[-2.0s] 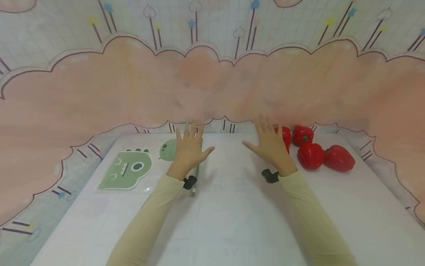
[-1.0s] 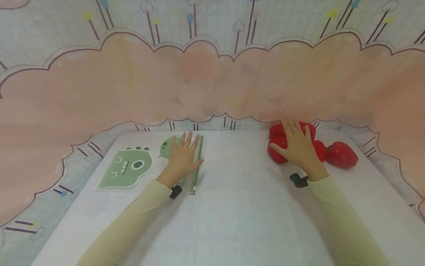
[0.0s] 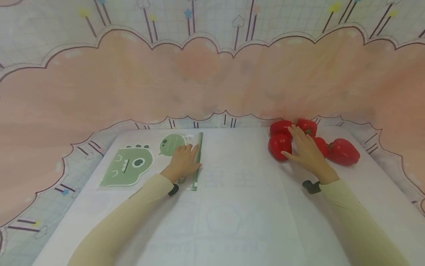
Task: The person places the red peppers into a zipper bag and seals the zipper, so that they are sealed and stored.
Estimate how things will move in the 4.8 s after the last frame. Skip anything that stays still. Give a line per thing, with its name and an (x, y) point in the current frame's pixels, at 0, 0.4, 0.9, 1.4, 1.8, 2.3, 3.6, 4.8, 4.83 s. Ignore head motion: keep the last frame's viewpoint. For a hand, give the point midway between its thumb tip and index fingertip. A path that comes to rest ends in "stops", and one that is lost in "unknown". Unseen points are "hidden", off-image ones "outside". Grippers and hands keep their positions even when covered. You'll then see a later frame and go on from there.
clear zipper bag with green dinosaur print: (153, 160) (153, 160) (153, 160) (153, 160) (154, 160) (157, 159) (163, 158) (166, 152) (166, 152)
left hand: (196, 155) (194, 154) (194, 158) (192, 161) (188, 159) (185, 159) (178, 155) (160, 142) (161, 142)
right hand: (282, 142) (281, 143) (261, 141) (230, 146) (216, 152) (207, 154) (202, 155) (210, 154) (209, 154)

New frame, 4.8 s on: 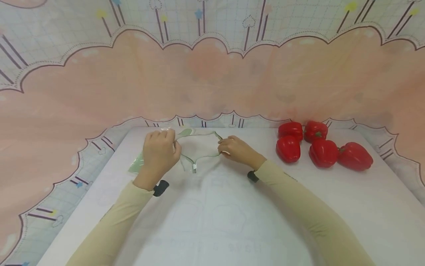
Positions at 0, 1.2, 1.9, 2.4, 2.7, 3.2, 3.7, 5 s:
left hand: (169, 141) (181, 142) (174, 137) (181, 138) (181, 139) (180, 142) stops
right hand: (216, 154) (212, 154) (212, 162) (208, 160) (211, 158) (220, 151) (245, 143) (286, 143)

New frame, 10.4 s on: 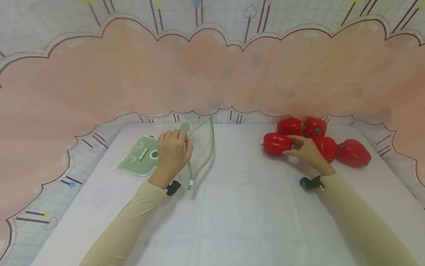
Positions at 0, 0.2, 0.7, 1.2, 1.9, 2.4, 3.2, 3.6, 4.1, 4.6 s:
red bell pepper: (277, 144) (276, 144) (275, 141) (268, 136) (245, 130) (231, 130) (217, 136) (213, 140) (213, 145) (215, 148)
right hand: (281, 143) (281, 143) (279, 140) (271, 134) (249, 128) (235, 127) (220, 133) (216, 138) (216, 142) (218, 144)

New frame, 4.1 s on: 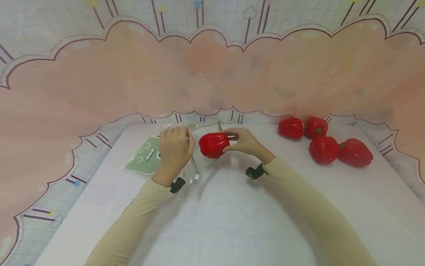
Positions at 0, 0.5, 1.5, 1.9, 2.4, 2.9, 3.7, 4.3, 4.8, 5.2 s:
red bell pepper: (214, 145) (216, 148) (208, 153) (206, 153) (205, 154) (203, 151) stops
right hand: (217, 141) (219, 143) (212, 146) (212, 148) (212, 149) (209, 151) (223, 141) (242, 137) (260, 135) (274, 134)

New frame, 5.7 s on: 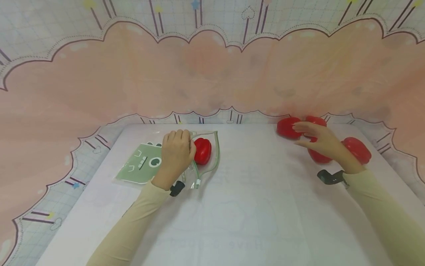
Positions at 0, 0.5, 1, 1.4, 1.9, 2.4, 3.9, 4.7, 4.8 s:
right hand: (290, 136) (306, 140) (316, 144) (324, 147) (328, 149) (327, 151) (324, 149) (319, 148) (319, 148)

